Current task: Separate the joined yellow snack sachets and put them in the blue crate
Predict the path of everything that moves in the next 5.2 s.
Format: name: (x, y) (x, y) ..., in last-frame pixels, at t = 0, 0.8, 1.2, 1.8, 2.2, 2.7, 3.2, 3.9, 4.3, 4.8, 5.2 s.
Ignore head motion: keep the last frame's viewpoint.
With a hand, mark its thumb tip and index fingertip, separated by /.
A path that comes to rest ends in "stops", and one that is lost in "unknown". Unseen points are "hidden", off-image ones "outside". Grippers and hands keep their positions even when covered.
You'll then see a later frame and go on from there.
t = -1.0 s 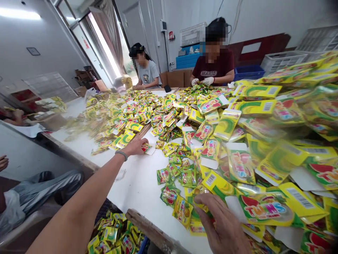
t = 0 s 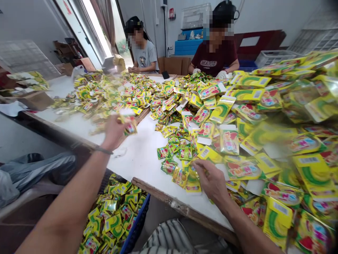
bunch of small yellow sachets: hidden hidden (197, 164) (195, 165) (196, 165) (196, 168) (220, 161) (225, 159) (217, 162) (208, 165) (205, 166)
right hand: (196, 166)/(194, 165) (199, 174)/(192, 165) (204, 163)/(203, 156) (202, 164)/(204, 167) (203, 163)/(207, 168) (200, 168)/(207, 172) (218, 162)/(214, 158) (220, 158)/(218, 154) unknown

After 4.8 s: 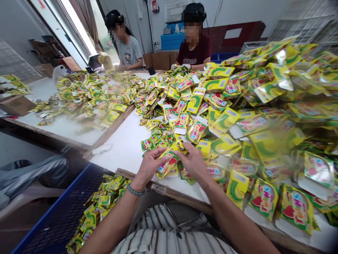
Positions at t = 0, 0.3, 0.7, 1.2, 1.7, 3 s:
small yellow snack sachets: hidden hidden hidden hidden (159, 164) (161, 153)
right hand: (175, 149)/(175, 150) (175, 150)/(174, 148) (170, 155)/(166, 159) (170, 156)/(169, 148) (170, 180)/(163, 161) (168, 153)/(172, 155)

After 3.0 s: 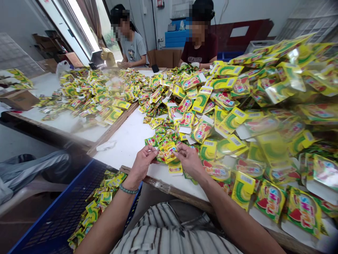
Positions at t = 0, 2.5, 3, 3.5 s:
yellow watermelon candy box: hidden (177, 126) (163, 143) (167, 145)
left hand: (160, 150)/(155, 152) (180, 128)/(164, 122) (163, 146)/(154, 130) (157, 140)/(159, 135)

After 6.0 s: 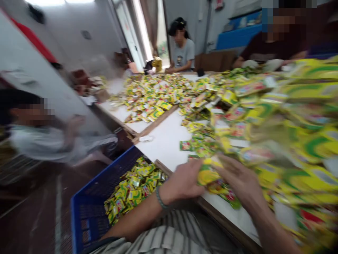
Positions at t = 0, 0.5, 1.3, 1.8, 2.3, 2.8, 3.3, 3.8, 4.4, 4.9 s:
yellow watermelon candy box: (209, 171) (207, 171) (205, 170) (207, 172) (207, 175) (209, 179) (208, 180) (208, 182) (209, 180) (207, 175)
left hand: (208, 189)/(211, 163) (200, 181)/(206, 158) (199, 180)/(205, 156) (200, 181)/(208, 159) (198, 182)/(208, 161) (199, 185)/(210, 165) (196, 186)/(210, 165) (196, 187)/(210, 165) (196, 185)/(210, 164) (196, 183)/(208, 162)
right hand: (217, 167)/(219, 157) (219, 164)/(214, 154) (219, 165)/(210, 156) (217, 167)/(215, 153) (219, 169)/(211, 156) (219, 169)/(215, 162) (219, 174)/(212, 166) (217, 175)/(209, 166) (216, 172)/(210, 162) (216, 176)/(211, 155)

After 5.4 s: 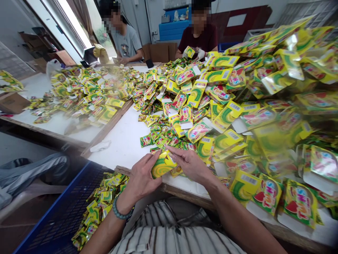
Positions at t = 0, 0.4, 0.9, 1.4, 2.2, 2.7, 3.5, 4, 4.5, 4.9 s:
yellow watermelon candy box: (164, 164) (164, 165) (165, 168) (168, 171) (167, 170) (166, 170) (164, 163) (164, 164) (163, 167) (166, 170)
left hand: (158, 173)/(162, 151) (157, 175)/(163, 151) (157, 177)/(165, 153) (162, 177)/(167, 155) (159, 179)/(166, 155) (158, 179)/(165, 155) (158, 173)/(161, 151) (159, 174)/(162, 151) (156, 177)/(162, 152) (158, 180)/(165, 155)
right hand: (170, 156)/(164, 146) (169, 156)/(164, 149) (173, 159)/(172, 156) (173, 159)/(175, 161) (173, 158)/(175, 162) (173, 157)/(171, 159) (170, 157)/(165, 145) (170, 155)/(167, 148) (170, 157)/(168, 151) (171, 160)/(173, 158)

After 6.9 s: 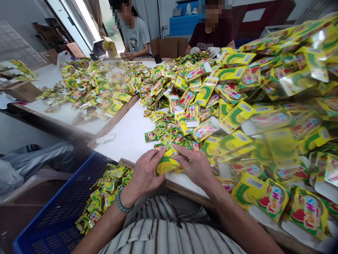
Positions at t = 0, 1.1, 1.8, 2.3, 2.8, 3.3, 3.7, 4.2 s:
yellow watermelon candy box: (168, 162) (163, 157) (160, 161) (150, 156) (160, 157) (164, 163) (154, 160) (158, 164)
small yellow-green snack sachets: hidden hidden hidden (173, 155) (177, 143) (175, 153) (167, 143) (172, 151)
left hand: (161, 171)/(167, 148) (161, 167)/(162, 144) (147, 163)/(149, 143) (151, 154)/(150, 150) (162, 154)/(166, 150) (169, 157)/(172, 149) (159, 154)/(157, 144) (164, 157)/(162, 148)
right hand: (174, 156)/(170, 144) (170, 159)/(165, 144) (170, 149)/(166, 145) (176, 165)/(175, 150) (177, 140)/(180, 141) (173, 148)/(173, 148) (183, 154)/(173, 152) (175, 148)/(174, 147)

